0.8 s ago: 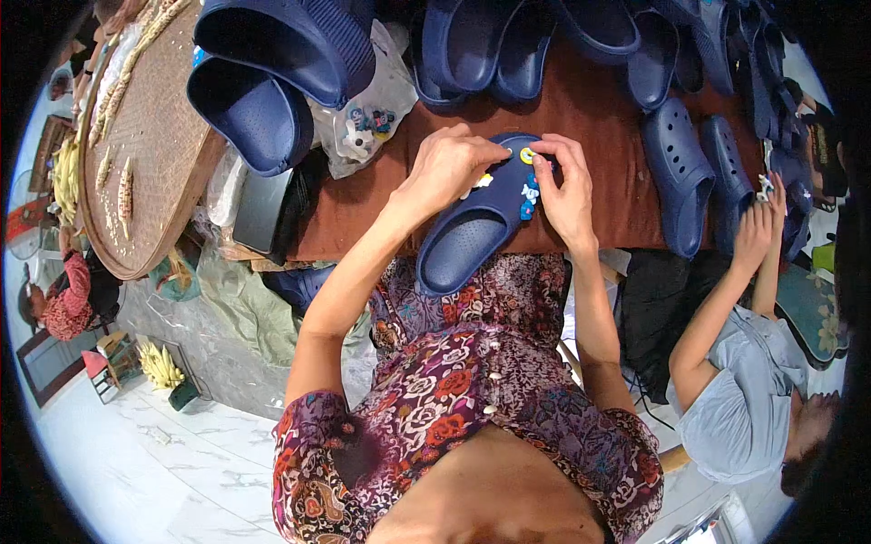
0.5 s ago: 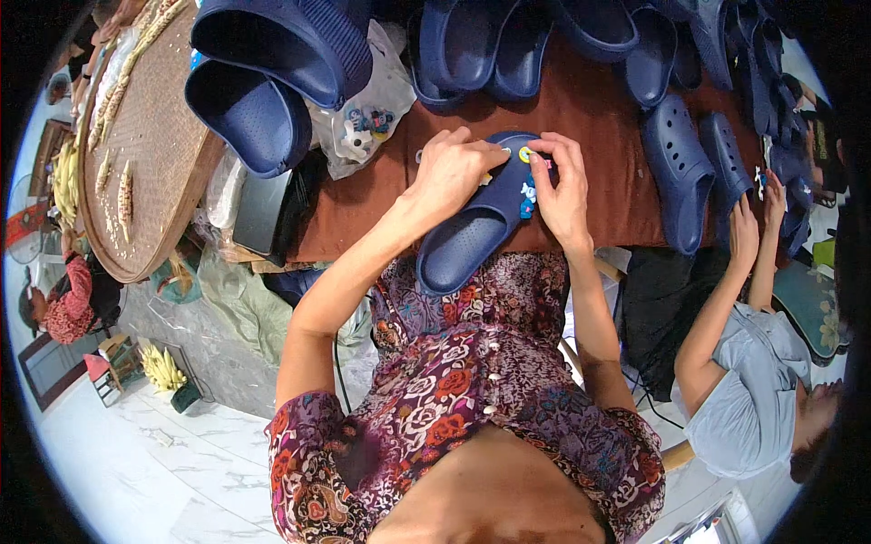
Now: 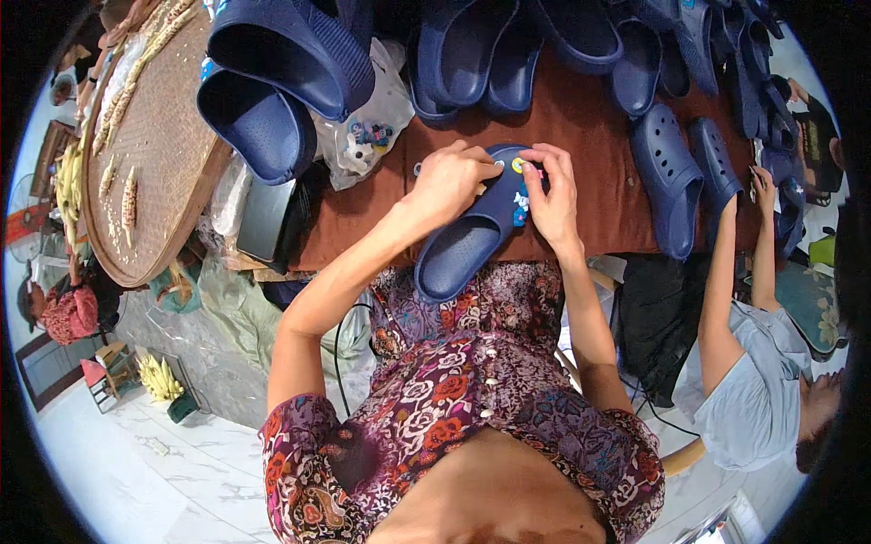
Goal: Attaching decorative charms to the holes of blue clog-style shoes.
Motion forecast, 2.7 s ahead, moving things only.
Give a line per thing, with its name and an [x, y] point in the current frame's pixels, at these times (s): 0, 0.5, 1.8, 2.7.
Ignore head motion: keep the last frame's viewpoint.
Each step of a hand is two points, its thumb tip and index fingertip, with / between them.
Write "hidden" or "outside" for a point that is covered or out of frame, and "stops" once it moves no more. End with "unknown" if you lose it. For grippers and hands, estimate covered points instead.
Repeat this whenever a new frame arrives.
blue clog decorated with charms: [475, 226] [479, 207] [477, 207] [445, 238]
white cartoon figure charm: hidden [430, 193] [430, 193] [472, 157]
left hand: [478, 180]/[493, 167] [495, 264]/[493, 253] [516, 181]/[518, 172] [471, 236]/[477, 233]
right hand: [529, 163]/[528, 154] [524, 168]/[526, 153] [511, 135]/[505, 122] [476, 170]/[471, 152]

